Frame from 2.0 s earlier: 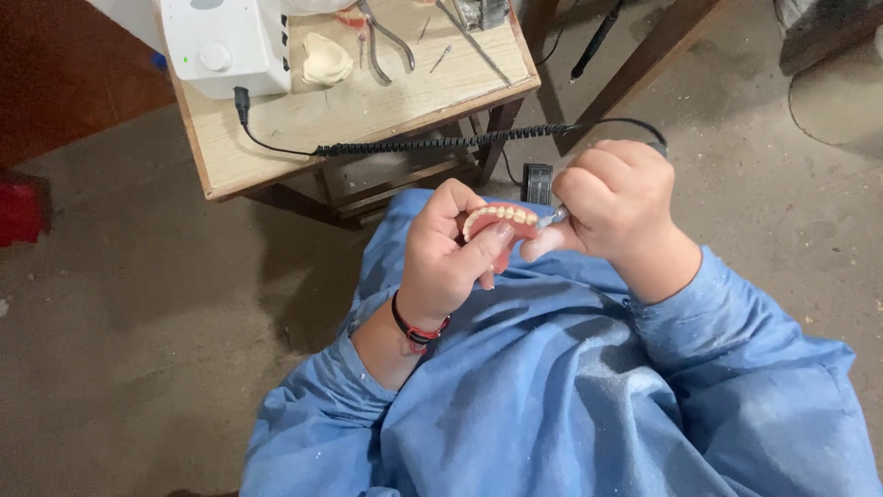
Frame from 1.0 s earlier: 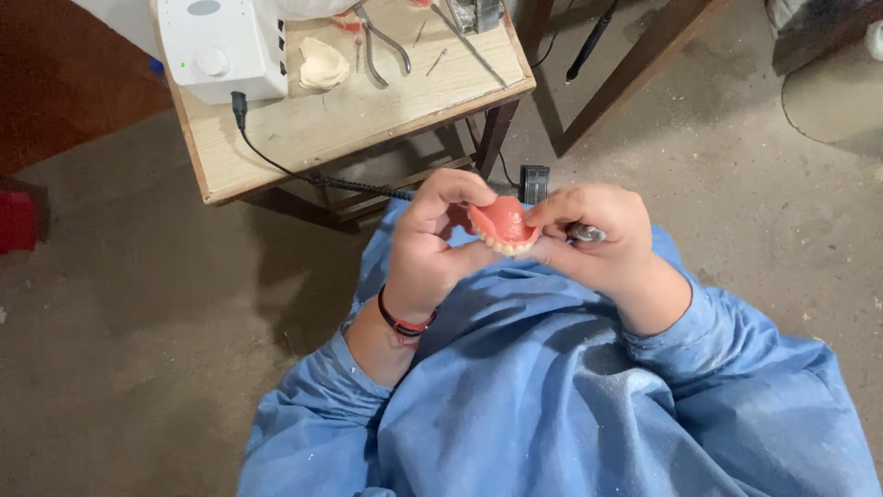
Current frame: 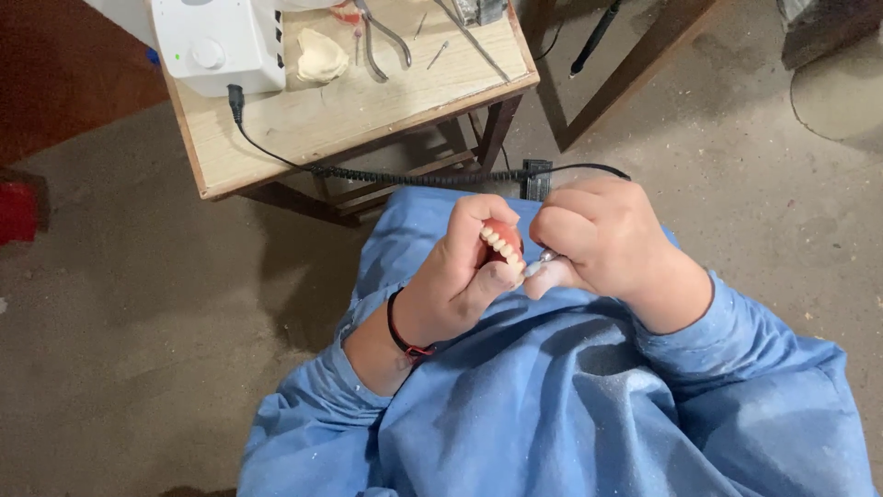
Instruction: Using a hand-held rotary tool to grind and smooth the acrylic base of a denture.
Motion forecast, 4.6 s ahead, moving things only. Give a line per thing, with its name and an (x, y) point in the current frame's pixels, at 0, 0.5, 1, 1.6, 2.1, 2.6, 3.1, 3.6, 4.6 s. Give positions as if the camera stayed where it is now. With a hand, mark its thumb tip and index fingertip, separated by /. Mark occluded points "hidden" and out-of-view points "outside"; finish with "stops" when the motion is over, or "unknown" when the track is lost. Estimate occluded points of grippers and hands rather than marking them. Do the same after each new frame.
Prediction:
pink denture with white teeth: (504, 244) (499, 242) (503, 242) (498, 239) (499, 243) (497, 240) (491, 239) (494, 240) (483, 226)
rotary handpiece with coiled cord: (549, 255) (539, 256) (545, 249) (539, 253) (546, 254) (549, 240) (552, 244) (551, 239) (545, 238)
left hand: (509, 255)/(516, 216) (499, 252)/(511, 214) (504, 248)/(518, 214) (493, 239)/(508, 217) (498, 250)/(505, 215) (503, 242)/(508, 209) (495, 236)/(501, 210) (501, 237)/(501, 209) (485, 214)/(488, 204)
right hand: (525, 285)/(549, 241) (522, 285)/(529, 246) (523, 288)/(543, 236) (516, 281)/(544, 238) (513, 291)/(552, 242) (509, 280)/(567, 234) (506, 270)/(570, 239) (501, 279)/(565, 235) (498, 262)/(573, 242)

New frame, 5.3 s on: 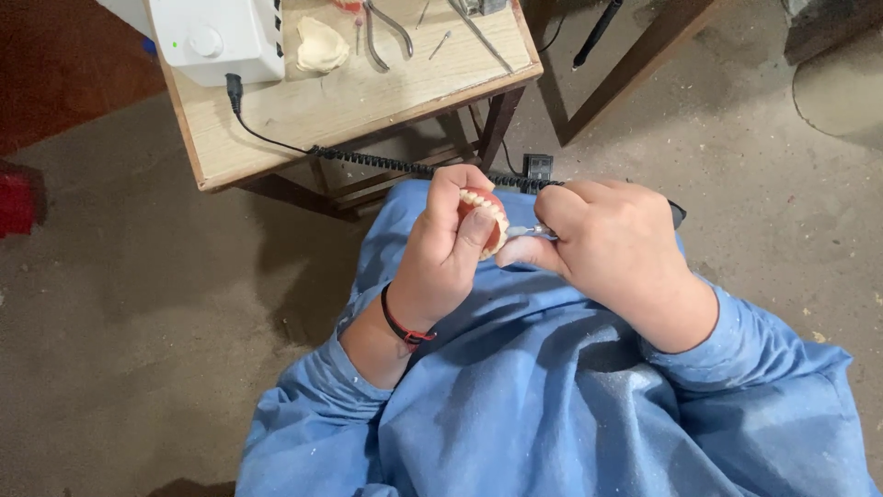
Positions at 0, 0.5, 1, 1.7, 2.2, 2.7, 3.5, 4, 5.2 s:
pink denture with white teeth: (484, 220) (478, 216) (472, 212) (468, 206) (466, 204) (462, 202) (463, 202) (477, 215) (501, 219)
rotary handpiece with coiled cord: (545, 232) (539, 233) (535, 229) (530, 227) (529, 229) (528, 223) (529, 221) (524, 235) (558, 255)
left hand: (486, 206)/(489, 196) (476, 199)/(484, 192) (463, 191)/(472, 183) (462, 186)/(469, 182) (457, 184)/(467, 176) (454, 186)/(455, 173) (457, 185)/(460, 172) (463, 187)/(490, 180) (519, 276)/(502, 169)
right hand: (500, 255)/(574, 236) (494, 253)/(570, 238) (491, 246)/(565, 237) (485, 237)/(559, 238) (481, 241)/(555, 238) (484, 236)/(556, 233) (482, 236)/(553, 227) (486, 245)/(531, 227) (507, 252)/(521, 243)

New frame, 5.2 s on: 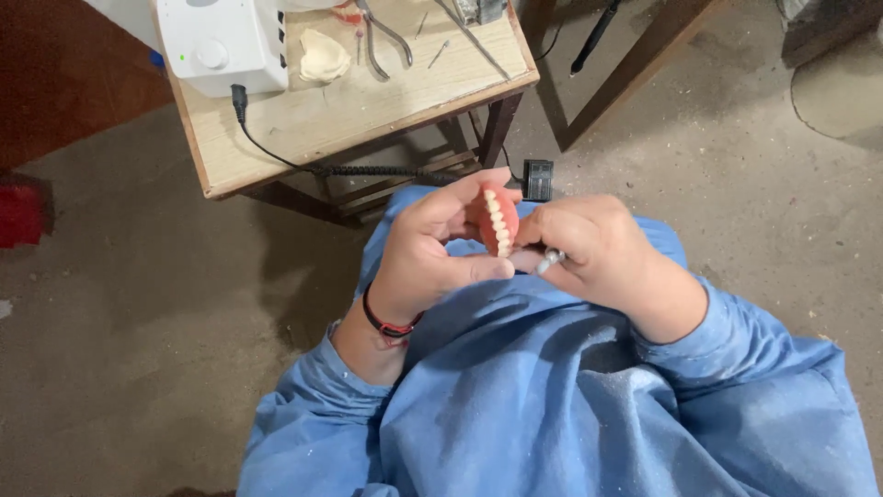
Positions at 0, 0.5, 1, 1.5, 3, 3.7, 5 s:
rotary handpiece with coiled cord: (555, 255) (545, 229) (542, 224) (536, 232) (554, 226) (552, 226) (554, 215)
left hand: (517, 277)/(499, 172) (519, 274)/(497, 180) (518, 268)/(499, 180) (513, 265)/(498, 185) (525, 274)/(515, 186) stops
right hand: (505, 253)/(518, 245) (510, 258)/(552, 216) (512, 231)/(555, 215) (525, 219)/(555, 219) (517, 263)/(564, 211) (526, 227)/(568, 212) (522, 227)/(577, 206)

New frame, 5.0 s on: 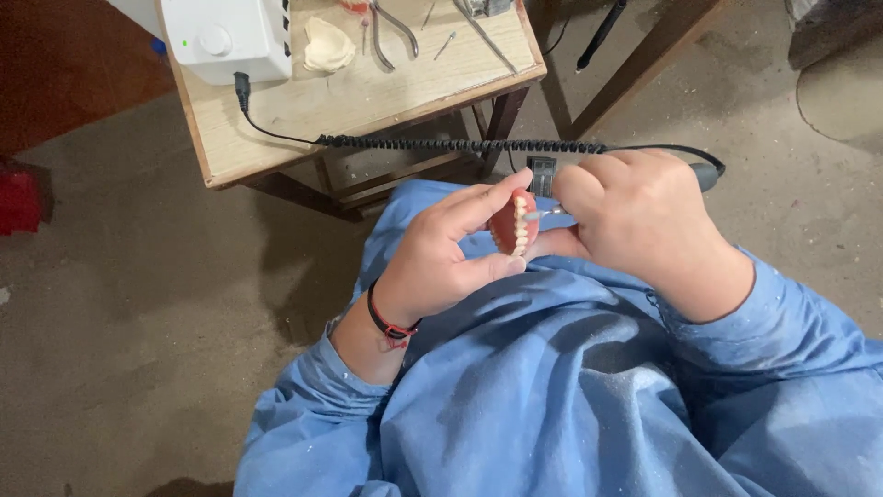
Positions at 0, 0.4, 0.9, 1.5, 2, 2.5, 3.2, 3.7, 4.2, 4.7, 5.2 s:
pink denture with white teeth: (515, 224) (518, 221) (522, 228) (495, 213) (492, 215) (492, 214) (492, 215) (493, 217) stops
rotary handpiece with coiled cord: (561, 210) (558, 233) (564, 233) (561, 225) (556, 222) (554, 218) (555, 218) (560, 212) (562, 217) (557, 217) (554, 217)
left hand: (525, 266)/(522, 176) (530, 266)/(525, 174) (529, 275)/(530, 182) (510, 243)/(499, 163) (498, 224)/(495, 168) (489, 220)/(497, 171) (485, 223)/(498, 175) (484, 226)/(497, 174) (477, 229)/(507, 179) (481, 226)/(509, 180) (476, 231)/(506, 178)
right hand: (528, 221)/(585, 201) (533, 229)/(575, 216) (531, 236)/(580, 218) (520, 263)/(595, 232) (508, 252)/(594, 232) (508, 246)/(588, 230) (506, 250)/(589, 230) (508, 241)/(590, 224) (513, 230)/(599, 229) (512, 228)/(591, 230) (515, 224)/(586, 228)

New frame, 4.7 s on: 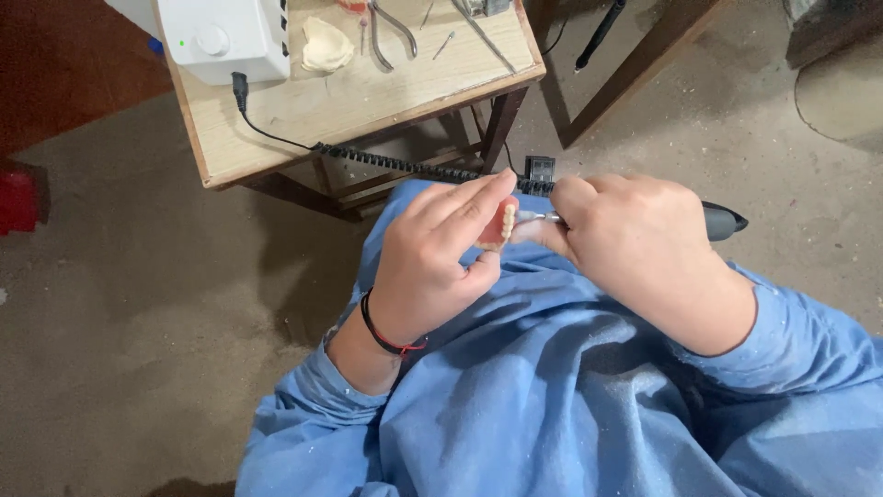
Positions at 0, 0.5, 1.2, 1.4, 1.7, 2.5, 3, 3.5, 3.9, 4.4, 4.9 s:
pink denture with white teeth: (498, 222) (497, 222) (499, 228) (498, 229) (500, 230) (490, 224) (496, 231) (500, 231) (511, 229) (512, 234) (511, 224)
left hand: (482, 225)/(510, 180) (476, 231)/(507, 178) (469, 239)/(520, 186) (467, 246)/(517, 188) (469, 254)/(522, 190) (467, 241)/(507, 180) (477, 252)/(520, 193) (481, 254)/(525, 194) (495, 233)/(536, 181) (505, 241)/(540, 190) (495, 234)/(526, 177)
right hand: (512, 227)/(591, 229) (515, 223)/(587, 227) (511, 239)/(599, 227) (508, 241)/(592, 220) (509, 244)/(589, 216) (502, 233)/(584, 223) (505, 248)/(581, 222) (506, 251)/(578, 213) (513, 252)/(580, 213) (510, 260)/(575, 219) (512, 250)/(573, 210)

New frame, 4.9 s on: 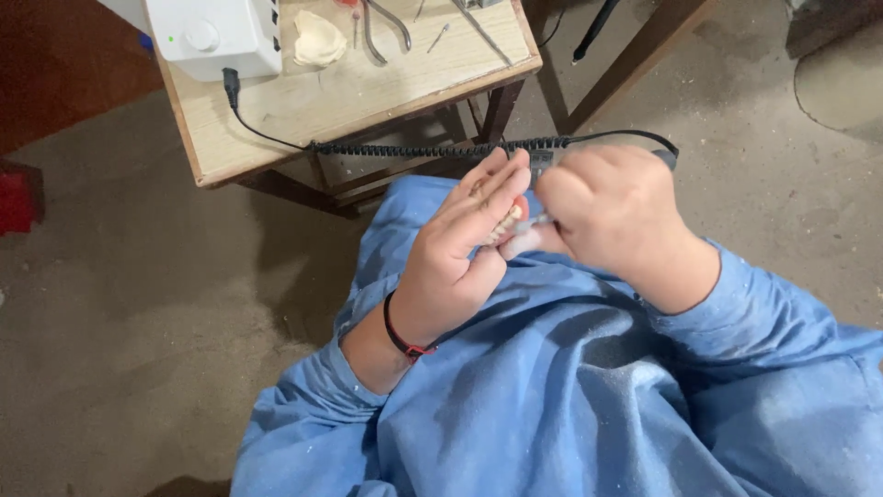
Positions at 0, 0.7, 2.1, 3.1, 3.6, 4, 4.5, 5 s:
pink denture with white teeth: (506, 221) (511, 222) (511, 216) (493, 244) (490, 264) (492, 266) (497, 279) (501, 281)
rotary handpiece with coiled cord: (546, 218) (549, 222) (555, 212) (558, 233) (552, 240) (545, 239) (551, 257) (544, 255)
left hand: (491, 231)/(521, 173) (505, 232)/(531, 173) (528, 242)/(504, 171) (501, 254)/(514, 224) (496, 284)/(506, 269) (502, 284)/(502, 271) (507, 301)/(510, 288) (508, 303)/(512, 290)
right hand: (508, 248)/(570, 206) (514, 251)/(574, 214) (516, 262)/(586, 215) (525, 272)/(576, 216) (529, 292)/(569, 220) (522, 297)/(573, 219) (531, 316)/(565, 233) (529, 319)/(562, 232)

